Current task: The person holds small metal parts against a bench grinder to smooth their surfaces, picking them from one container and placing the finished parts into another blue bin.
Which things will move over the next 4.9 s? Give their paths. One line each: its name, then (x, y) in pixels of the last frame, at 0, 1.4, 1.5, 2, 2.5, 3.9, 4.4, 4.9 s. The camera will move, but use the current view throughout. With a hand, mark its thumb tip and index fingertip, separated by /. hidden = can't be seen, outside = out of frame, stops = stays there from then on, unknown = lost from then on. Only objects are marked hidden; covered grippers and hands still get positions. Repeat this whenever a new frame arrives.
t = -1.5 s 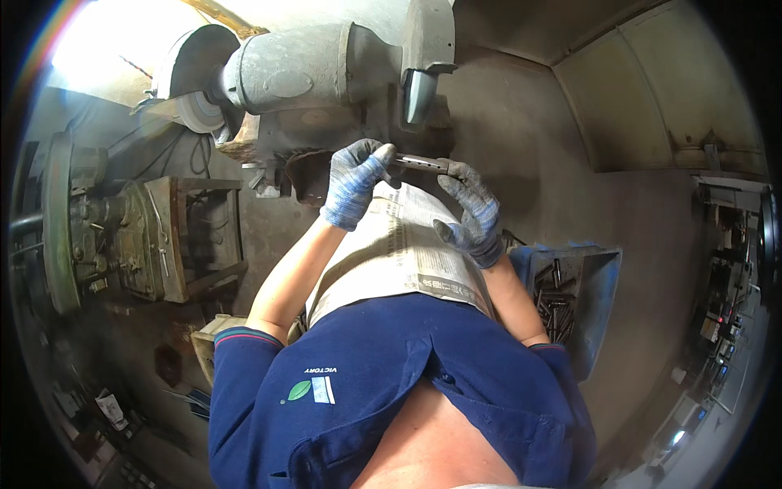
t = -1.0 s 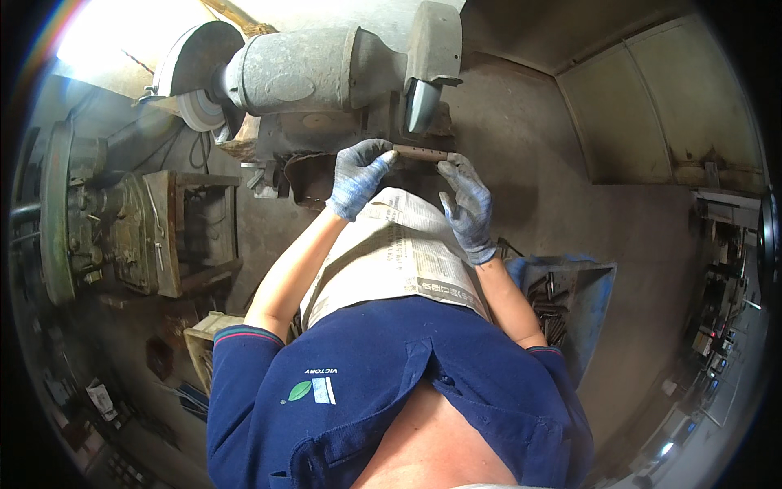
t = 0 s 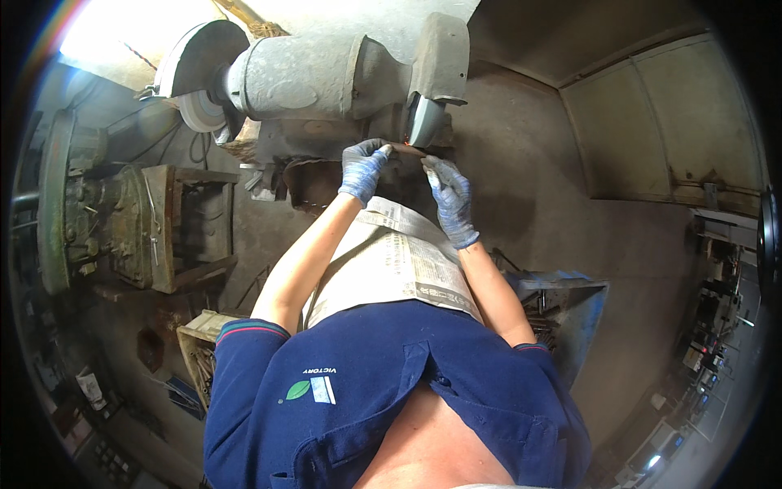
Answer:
small perforated metal tube: (407, 149) (439, 224) (469, 248) hidden hidden hidden hidden hidden
small perforated metal tube: hidden hidden hidden hidden (212, 373) (345, 255) (409, 209) (415, 180)
left hand: (391, 146)/(393, 147) (408, 215)/(414, 205) (409, 220)/(412, 209) (331, 242)/(332, 235) (224, 359)/(221, 355) (343, 264)/(334, 250) (381, 213)/(382, 201) (391, 179)/(394, 172)
right hand: (425, 173)/(426, 162) (429, 285)/(456, 249) (454, 297)/(483, 268) (509, 303)/(515, 290) (425, 237)/(423, 226) (362, 292)/(365, 260) (430, 239)/(428, 222) (429, 213)/(431, 197)

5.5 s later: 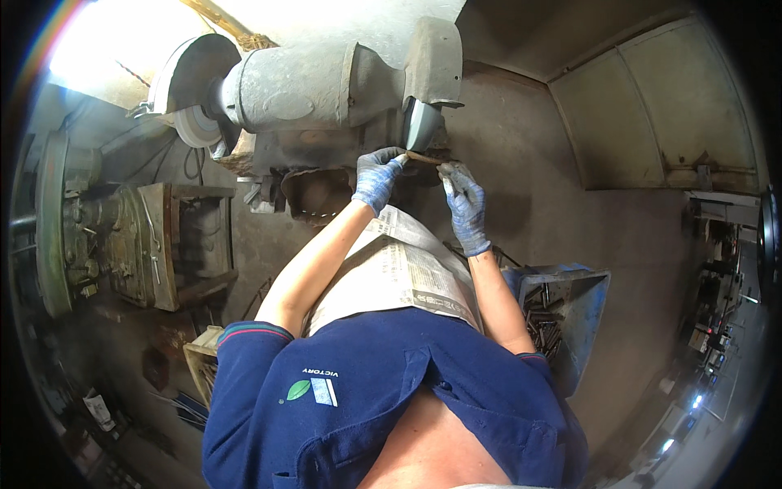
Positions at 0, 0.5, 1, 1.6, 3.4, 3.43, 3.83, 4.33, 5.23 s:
small perforated metal tube: (424, 158) (395, 153) (417, 155) (394, 156) (402, 152) (402, 151) (398, 169) (416, 180) (418, 164)
left hand: (407, 156)/(410, 154) (375, 151)/(378, 150) (398, 151)/(402, 152) (370, 156)/(372, 154) (384, 147)/(387, 150) (383, 147)/(385, 150) (372, 168)/(376, 162) (388, 171)/(389, 173) (393, 166)/(394, 164)
right hand: (443, 180)/(443, 167) (414, 173)/(413, 163) (435, 172)/(433, 168) (412, 185)/(411, 167) (430, 168)/(420, 161) (429, 167)/(419, 160) (420, 206)/(419, 184) (428, 234)/(436, 198) (436, 195)/(438, 177)

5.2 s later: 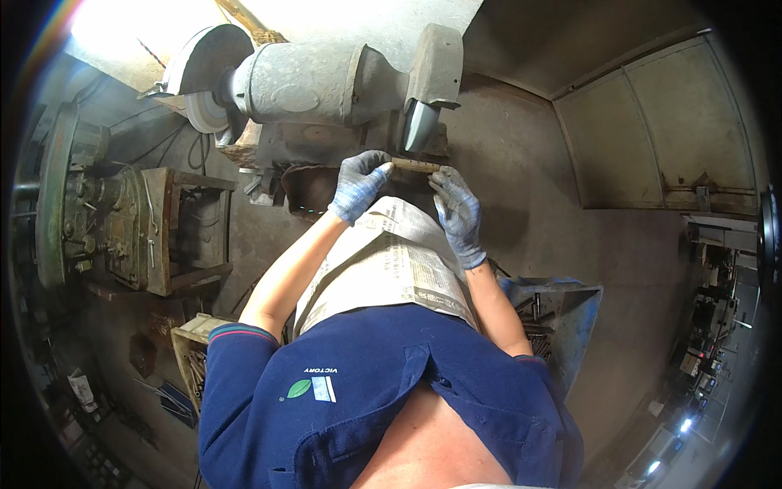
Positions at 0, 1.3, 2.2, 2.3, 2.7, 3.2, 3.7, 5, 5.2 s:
small perforated metal tube: (415, 165) (400, 154) (472, 245) (486, 262) (530, 295) (539, 311) hidden hidden hidden
small perforated metal tube: hidden hidden hidden hidden hidden hidden hidden (206, 355) (212, 307)
left hand: (391, 166)/(392, 165) (382, 150)/(385, 153) (441, 232)/(443, 225) (445, 241)/(446, 235) (433, 228)/(435, 218) (422, 233)/(423, 224) (326, 243)/(329, 240) (208, 362)/(202, 361) (209, 323)/(202, 319)
right hand: (431, 196)/(434, 179) (419, 173)/(417, 165) (464, 289)/(486, 266) (471, 305)/(495, 284) (504, 339)/(535, 318) (525, 349)/(546, 333) (495, 293)/(497, 282) (433, 261)/(431, 252) (399, 269)/(391, 258)

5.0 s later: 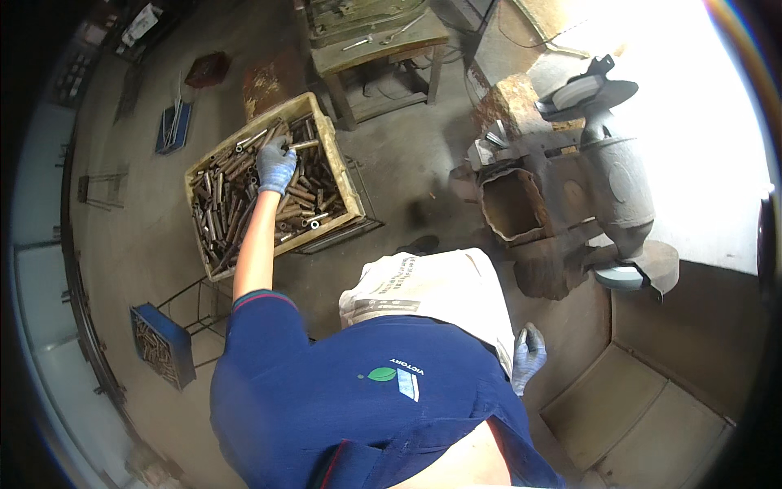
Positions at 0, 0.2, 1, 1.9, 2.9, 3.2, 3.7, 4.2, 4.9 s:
small perforated metal tube: (303, 144) (414, 146) (569, 290) (585, 281) (580, 273) (580, 275) (579, 266) (590, 288) (589, 290)
left hand: (295, 149)/(292, 141) (389, 146)/(394, 136) (559, 272)/(563, 266) (579, 264)/(580, 265) (576, 257)/(575, 259) (577, 260)/(577, 261) (572, 248)/(573, 249) (579, 267)/(580, 266) (589, 268)/(583, 269)
right hand: (522, 331)/(527, 325) (528, 314)/(535, 304) (550, 308)/(569, 307) (575, 302)/(583, 297) (575, 295)/(575, 288) (576, 296)/(574, 289) (570, 291)/(577, 283) (571, 320)/(587, 311) (570, 318)/(587, 310)

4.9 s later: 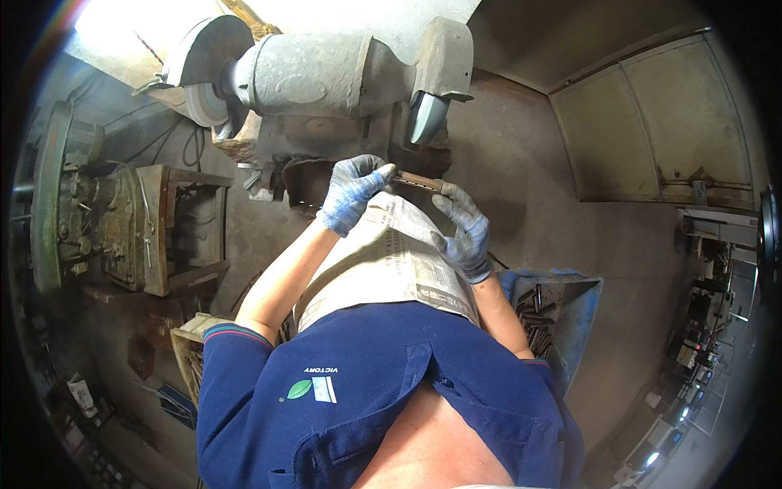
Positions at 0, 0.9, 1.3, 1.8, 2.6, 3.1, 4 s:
small perforated metal tube: (417, 181) (423, 152) (402, 147) (412, 148) (462, 220) hidden hidden
left hand: (391, 170)/(391, 173) (405, 147)/(409, 149) (385, 142)/(388, 146) (395, 142)/(397, 147) (418, 208)/(420, 197) (345, 209)/(349, 206) (208, 376)/(199, 374)
right hand: (428, 231)/(438, 196) (442, 172)/(441, 163) (422, 169)/(422, 158) (429, 168)/(428, 161) (457, 268)/(481, 242) (513, 307)/(522, 301) (425, 222)/(424, 219)

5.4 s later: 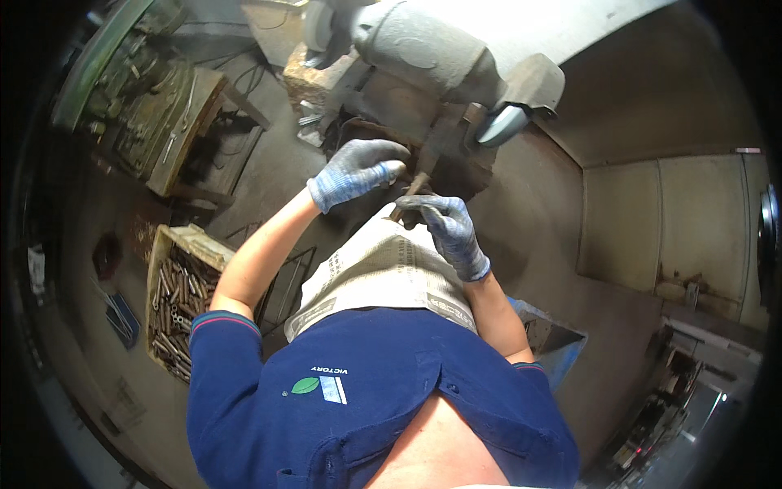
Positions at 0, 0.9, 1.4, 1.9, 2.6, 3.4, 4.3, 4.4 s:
small perforated metal tube: (408, 197) (455, 183) (461, 180) (475, 167) (476, 154) (472, 151) (474, 160) (475, 161)
left hand: (400, 171)/(408, 160) (434, 172)/(437, 183) (437, 164)/(439, 166) (451, 159)/(454, 157) (460, 145)/(462, 144) (460, 142)/(462, 143) (455, 149)/(454, 150) (455, 151)/(454, 152)
right hand: (418, 210)/(398, 204) (450, 213)/(467, 195) (468, 208)/(474, 195) (482, 194)/(487, 181) (486, 181)/(485, 169) (482, 175)/(479, 169) (483, 191)/(486, 176) (485, 190)/(488, 176)

